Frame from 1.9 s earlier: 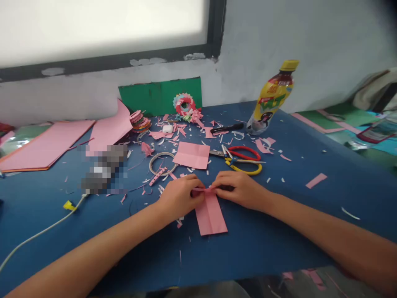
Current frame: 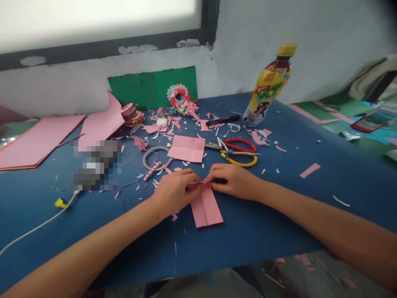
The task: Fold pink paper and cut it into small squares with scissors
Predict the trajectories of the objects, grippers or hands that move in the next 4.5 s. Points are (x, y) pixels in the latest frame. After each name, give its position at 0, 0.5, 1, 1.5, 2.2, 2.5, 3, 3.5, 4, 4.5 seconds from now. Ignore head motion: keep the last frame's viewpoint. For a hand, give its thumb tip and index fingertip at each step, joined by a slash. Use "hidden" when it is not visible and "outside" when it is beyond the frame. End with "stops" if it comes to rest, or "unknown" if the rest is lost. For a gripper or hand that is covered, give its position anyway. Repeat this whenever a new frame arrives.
left hand: (199, 184)/(199, 186) (194, 186)/(202, 183) (196, 190)/(203, 192) (201, 199)/(202, 193) (200, 196)/(204, 194) (198, 195)/(204, 194) (199, 205)/(200, 204) (197, 203)/(197, 205) (200, 196)/(204, 197) (197, 193)/(202, 185)
right hand: (210, 183)/(206, 184) (212, 184)/(207, 185) (213, 187)/(211, 190) (211, 189)/(212, 189) (213, 193)/(209, 192) (212, 193)/(209, 192) (212, 193)/(210, 192) (211, 197)/(206, 195) (211, 196)/(205, 192) (211, 198)/(206, 191)

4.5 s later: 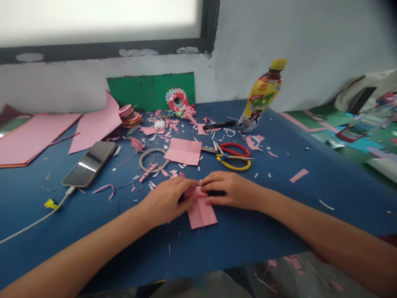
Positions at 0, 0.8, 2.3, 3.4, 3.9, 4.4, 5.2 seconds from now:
left hand: (192, 195)/(198, 187) (190, 186)/(193, 183) (196, 201)/(198, 200) (195, 197)/(189, 202) (194, 194)/(199, 197) (192, 196)/(193, 192) (198, 210)/(202, 209)
right hand: (206, 200)/(201, 193) (206, 196)/(199, 190) (208, 197)/(201, 195) (202, 196)/(202, 195) (203, 195)/(200, 192) (203, 195)/(198, 188) (212, 200)/(204, 204)

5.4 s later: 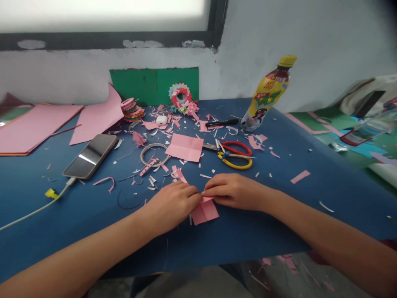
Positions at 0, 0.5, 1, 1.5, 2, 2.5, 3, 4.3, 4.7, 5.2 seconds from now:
folded pink paper: (204, 210) (202, 206) (203, 207) (204, 207) (204, 207) (205, 208) (206, 207) (199, 211) (200, 188) (200, 183)
scissors with red and yellow handles: (229, 152) (229, 152) (229, 152) (229, 152) (229, 152) (229, 152) (229, 152) (226, 153) (227, 151) (240, 138)
metal drawing compass: (226, 153) (226, 153) (226, 153) (226, 153) (226, 153) (226, 153) (226, 153) (226, 153) (226, 153) (237, 141)
left hand: (199, 205)/(200, 203) (200, 194)/(202, 193) (197, 205)/(197, 204) (196, 212)/(195, 207) (201, 206)/(200, 206) (202, 209)/(200, 207) (201, 216)/(199, 210) (194, 207)/(193, 201) (200, 189)/(200, 192) (202, 184)/(200, 187)
right hand: (212, 197)/(203, 199) (210, 193)/(204, 193) (213, 198)/(205, 199) (214, 201)/(204, 202) (212, 205)/(206, 204) (213, 205)/(206, 203) (213, 208)/(205, 204) (229, 154)/(229, 150) (231, 152)/(230, 150) (252, 144)/(246, 133)

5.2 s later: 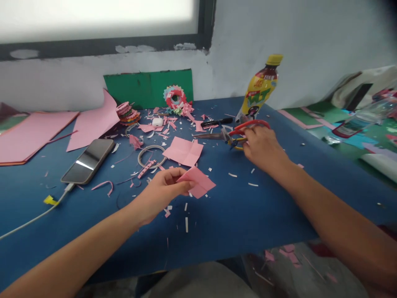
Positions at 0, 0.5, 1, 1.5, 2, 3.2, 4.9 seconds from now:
folded pink paper: (197, 181) (196, 176) (191, 167) (187, 193) (184, 173) (164, 150) (162, 153)
scissors with red and yellow handles: (234, 136) (242, 144) (239, 146) (237, 133) (234, 146) (225, 174) hidden
metal drawing compass: (230, 139) (222, 168) stops
left hand: (198, 182)/(196, 185) (200, 185)/(200, 178) (196, 177)/(197, 177) (192, 186)/(191, 183) (193, 186)/(192, 182) (175, 160)/(177, 165) (178, 168)/(176, 175)
right hand: (246, 141)/(240, 131) (239, 153)/(239, 144) (245, 149)/(239, 139) (233, 144)/(244, 141) (226, 157)/(238, 150) (222, 187)/(231, 191) unknown

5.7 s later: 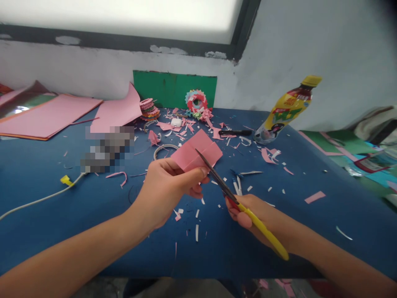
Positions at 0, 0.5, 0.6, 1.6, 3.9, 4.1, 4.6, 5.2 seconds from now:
folded pink paper: (194, 153) (193, 153) (193, 153) (187, 146) (213, 156) (214, 160) stops
scissors with red and yellow handles: (233, 199) (233, 198) (233, 198) (239, 187) hidden (234, 199) stops
left hand: (206, 173)/(202, 182) (208, 171)/(204, 181) (208, 170)/(205, 180) (190, 148)/(183, 147) (215, 166)/(217, 166) (217, 167)/(217, 169) (220, 170)/(220, 171) (221, 174)/(217, 179)

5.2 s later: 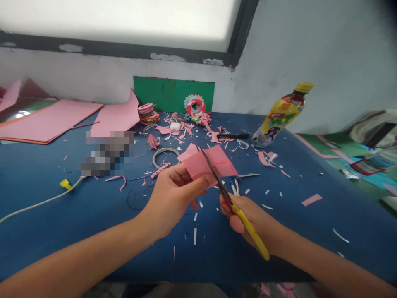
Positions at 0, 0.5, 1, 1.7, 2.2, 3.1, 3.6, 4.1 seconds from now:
folded pink paper: (210, 165) (208, 157) (209, 161) (207, 161) (207, 160) (207, 164) (198, 165) (208, 171)
scissors with red and yellow handles: (230, 202) (232, 199) (232, 203) (232, 203) (232, 205) (233, 206) (233, 196) (234, 179)
left hand: (217, 178)/(213, 183) (206, 167)/(205, 171) (205, 167)/(203, 178) (204, 168)/(200, 181) (205, 168)/(201, 180) (207, 172)/(201, 185) (210, 171)/(204, 183) (210, 166)/(208, 181)
right hand: (218, 216)/(219, 214) (217, 217)/(227, 213) (218, 213)/(221, 213) (222, 218)/(226, 219) (219, 217)/(228, 219) (220, 218)/(225, 224) (223, 207)/(228, 216) (228, 182)/(228, 170)

